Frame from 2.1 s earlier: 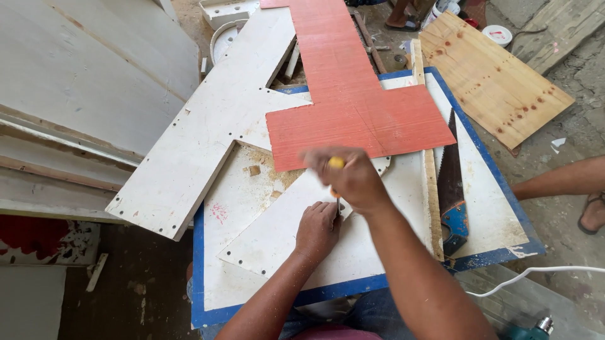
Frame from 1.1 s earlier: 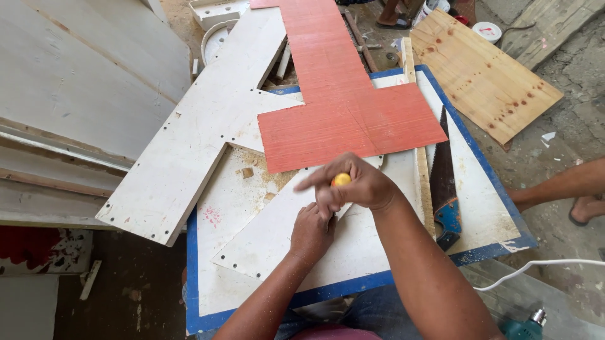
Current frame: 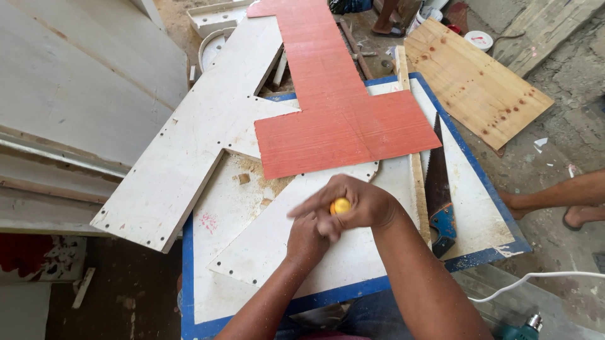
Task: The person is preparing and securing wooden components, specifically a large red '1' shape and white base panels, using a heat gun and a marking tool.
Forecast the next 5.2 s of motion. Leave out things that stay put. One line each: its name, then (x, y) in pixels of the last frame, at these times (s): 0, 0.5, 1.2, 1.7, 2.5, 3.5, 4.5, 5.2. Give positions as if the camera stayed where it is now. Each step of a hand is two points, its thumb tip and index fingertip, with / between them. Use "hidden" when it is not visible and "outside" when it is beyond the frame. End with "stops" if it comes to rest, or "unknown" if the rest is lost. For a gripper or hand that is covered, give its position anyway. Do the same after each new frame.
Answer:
yellow and orange screwdriver: (340, 206) (333, 195) (341, 184) (338, 189) (337, 196) (333, 177) (339, 174) (341, 165)
left hand: (328, 225)/(328, 227) (330, 223)/(330, 225) (331, 224)/(332, 221) (331, 224)/(333, 220) (330, 224)/(329, 226) (332, 224)/(334, 219) stops
right hand: (324, 237)/(299, 218) (311, 212)/(290, 202) (322, 144)/(319, 146) (346, 139)/(333, 126) (325, 210)/(294, 201) (307, 177)/(305, 191) (317, 175)/(306, 169) (320, 161)/(317, 163)

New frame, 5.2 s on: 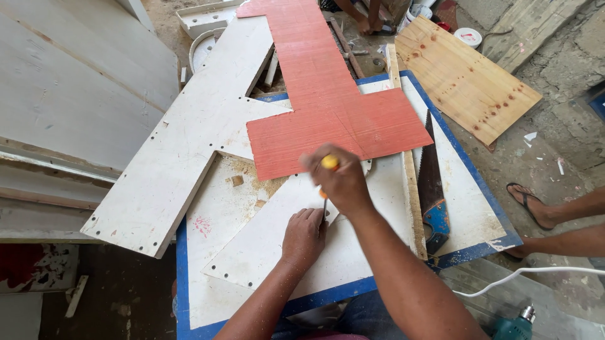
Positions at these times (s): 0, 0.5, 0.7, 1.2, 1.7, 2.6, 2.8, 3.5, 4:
yellow and orange screwdriver: (329, 166) (312, 168) (308, 201) (327, 171) (339, 169) (341, 168) (342, 169) (332, 200) (336, 165)
right hand: (308, 162)/(305, 165) (286, 158)/(281, 148) (289, 229)/(269, 210) (296, 169)/(294, 160) (313, 162)/(310, 157) (314, 161)/(311, 155) (315, 162)/(312, 155) (312, 230)/(298, 219) (317, 152)/(313, 139)

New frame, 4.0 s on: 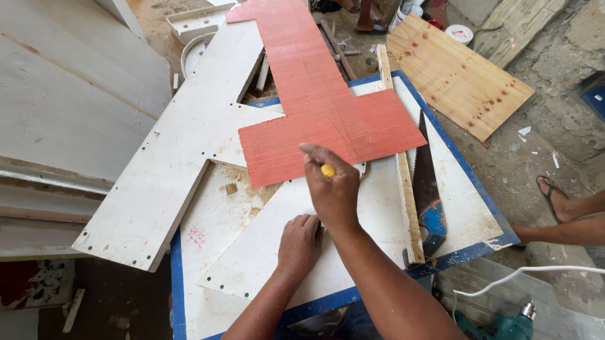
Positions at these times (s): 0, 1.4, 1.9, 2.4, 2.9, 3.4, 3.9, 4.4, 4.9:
yellow and orange screwdriver: (327, 172) (325, 176) (317, 172) (313, 188) (315, 186) (317, 186) (326, 186) (326, 176) (318, 176)
right hand: (308, 159)/(303, 146) (305, 164)/(298, 154) (295, 176)/(287, 166) (291, 180)/(286, 176) (293, 189)/(276, 185) (296, 201)/(275, 188) (301, 196)/(288, 187) (308, 164)/(299, 156) (295, 180)/(279, 171)

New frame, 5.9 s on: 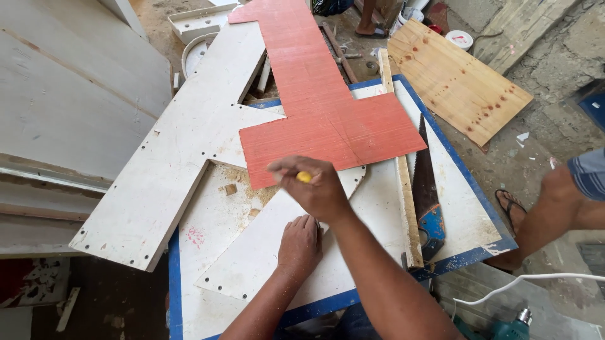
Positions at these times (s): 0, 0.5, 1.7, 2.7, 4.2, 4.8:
yellow and orange screwdriver: (304, 178) (322, 187) (323, 188) (327, 186) (316, 184) (325, 190)
right hand: (276, 178)/(270, 167) (297, 186)/(285, 178) (297, 200)/(291, 194) (301, 197)/(295, 193) (288, 188)/(284, 185) (297, 195)/(290, 190)

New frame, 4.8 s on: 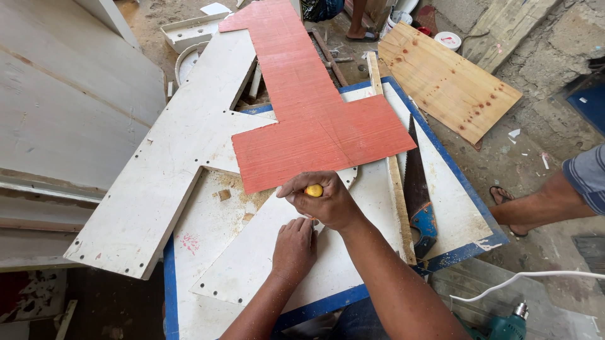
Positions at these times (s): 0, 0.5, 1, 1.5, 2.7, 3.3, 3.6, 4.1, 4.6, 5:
yellow and orange screwdriver: (314, 192) (315, 195) (316, 194) (315, 195) (318, 202) (316, 206) (315, 204) (312, 200) (310, 195) (311, 183)
right hand: (288, 197)/(280, 192) (288, 201)/(283, 198) (288, 200)/(284, 198) (288, 199)/(284, 197) (298, 187)/(290, 183) (298, 176)/(283, 172) (298, 164)/(283, 166) (308, 158)/(293, 154) (290, 208)/(270, 210) (284, 180)/(271, 181)

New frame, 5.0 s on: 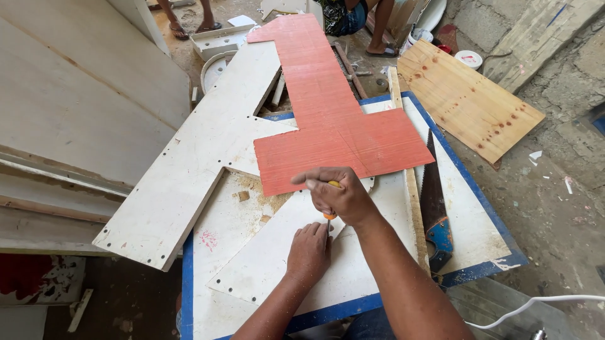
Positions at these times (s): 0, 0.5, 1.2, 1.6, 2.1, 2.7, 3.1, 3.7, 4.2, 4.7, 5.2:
yellow and orange screwdriver: (333, 188) (332, 187) (340, 189) (338, 187) (346, 189) (338, 186) (332, 184) (336, 185) (341, 198) (353, 187) (332, 194)
right hand: (307, 183)/(295, 183) (314, 172)/(300, 169) (320, 199)/(299, 186) (313, 186)/(305, 184) (323, 182)/(314, 178) (311, 192)/(309, 190) (311, 179)/(306, 177) (314, 179)/(305, 180) (324, 174)/(313, 164) (335, 171)/(328, 165) (307, 198)/(298, 193)

